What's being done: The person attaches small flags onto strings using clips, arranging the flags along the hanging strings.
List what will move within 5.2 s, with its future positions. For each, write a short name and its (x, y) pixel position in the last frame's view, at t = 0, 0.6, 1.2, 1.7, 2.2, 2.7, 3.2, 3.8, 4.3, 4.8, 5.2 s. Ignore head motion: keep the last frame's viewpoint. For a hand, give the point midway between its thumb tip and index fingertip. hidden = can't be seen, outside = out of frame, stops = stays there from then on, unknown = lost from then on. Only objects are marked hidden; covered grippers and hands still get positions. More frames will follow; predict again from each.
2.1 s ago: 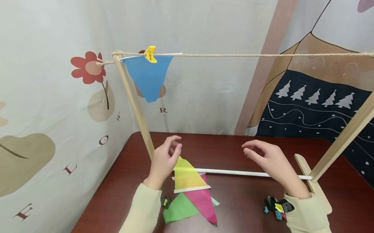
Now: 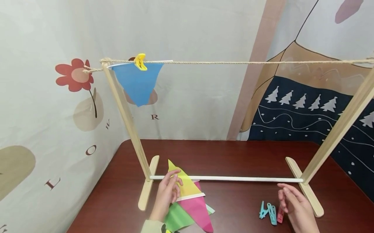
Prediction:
yellow triangular flag: (185, 184) (185, 184) (185, 184) (185, 184) (185, 184) (185, 184) (182, 178) (179, 176) stops
red clothespin: (280, 216) (280, 216) (280, 216) (280, 216) (277, 215) (276, 215) (273, 216) (278, 215) (278, 213) (268, 205) (269, 202)
left hand: (173, 174) (173, 175) (177, 179) (182, 184) (188, 190) (189, 196) (187, 196) (184, 194) (184, 187) (182, 192) (182, 191)
right hand: (277, 188) (279, 191) (274, 193) (275, 200) (274, 203) (269, 208) (267, 213) (273, 211) (270, 206) stops

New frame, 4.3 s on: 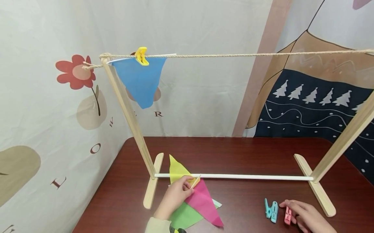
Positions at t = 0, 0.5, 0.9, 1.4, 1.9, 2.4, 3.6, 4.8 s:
red clothespin: (288, 215) (278, 206) (279, 203) (279, 201) (280, 201) (280, 201) (281, 200) (279, 198)
left hand: (189, 185) (187, 191) (187, 190) (187, 190) (188, 193) (188, 192) (181, 190) (178, 183)

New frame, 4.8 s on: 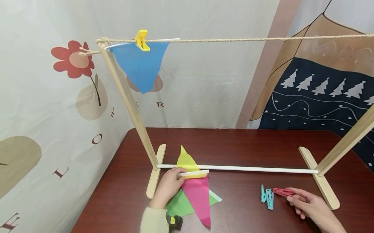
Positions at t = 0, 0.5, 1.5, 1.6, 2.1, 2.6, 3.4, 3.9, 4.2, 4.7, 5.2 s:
left hand: (181, 175) (180, 174) (174, 176) (174, 176) (173, 174) stops

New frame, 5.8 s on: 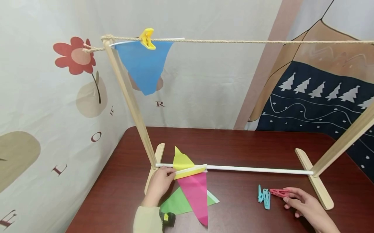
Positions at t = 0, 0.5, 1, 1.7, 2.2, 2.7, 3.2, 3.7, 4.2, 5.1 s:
yellow triangular flag: (185, 165) (186, 165) (187, 164) (195, 168) (197, 168) (198, 166) (199, 165) stops
left hand: (171, 173) (171, 172) (172, 171) (178, 177) (180, 176) (180, 173) (178, 171) (177, 167) (176, 167) (177, 164)

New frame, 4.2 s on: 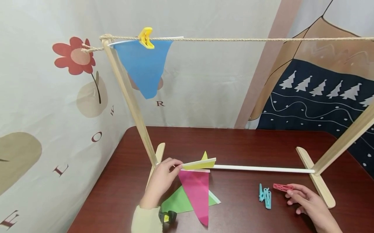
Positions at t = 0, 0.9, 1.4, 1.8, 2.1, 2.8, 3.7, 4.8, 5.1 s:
red clothespin: (283, 188) (284, 186) (283, 187) (283, 186) (284, 185) (283, 179) (276, 167) (264, 157) (263, 152)
left hand: (177, 167) (177, 163) (176, 160) (177, 159) (179, 160) (180, 160) (176, 162) (171, 158) (175, 152)
right hand: (284, 189) (286, 188) (285, 187) (286, 188) (286, 186) (285, 182) (278, 168) (267, 156) (266, 152)

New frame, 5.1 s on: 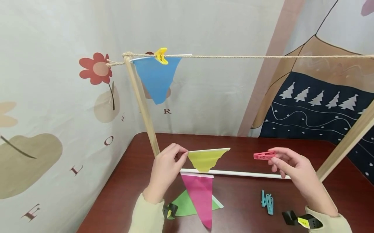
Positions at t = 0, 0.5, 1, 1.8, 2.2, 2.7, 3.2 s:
yellow triangular flag: (206, 159) (208, 149) (211, 141) (207, 130) (206, 121) (207, 112) (212, 102)
red clothespin: (264, 156) (259, 150) (249, 147) (244, 142) (241, 137) (241, 134) (253, 138)
left hand: (182, 154) (186, 143) (187, 133) (184, 116) (179, 104) (179, 93) (178, 80)
right hand: (267, 155) (262, 148) (251, 146) (242, 143) (238, 138) (239, 136) (249, 141)

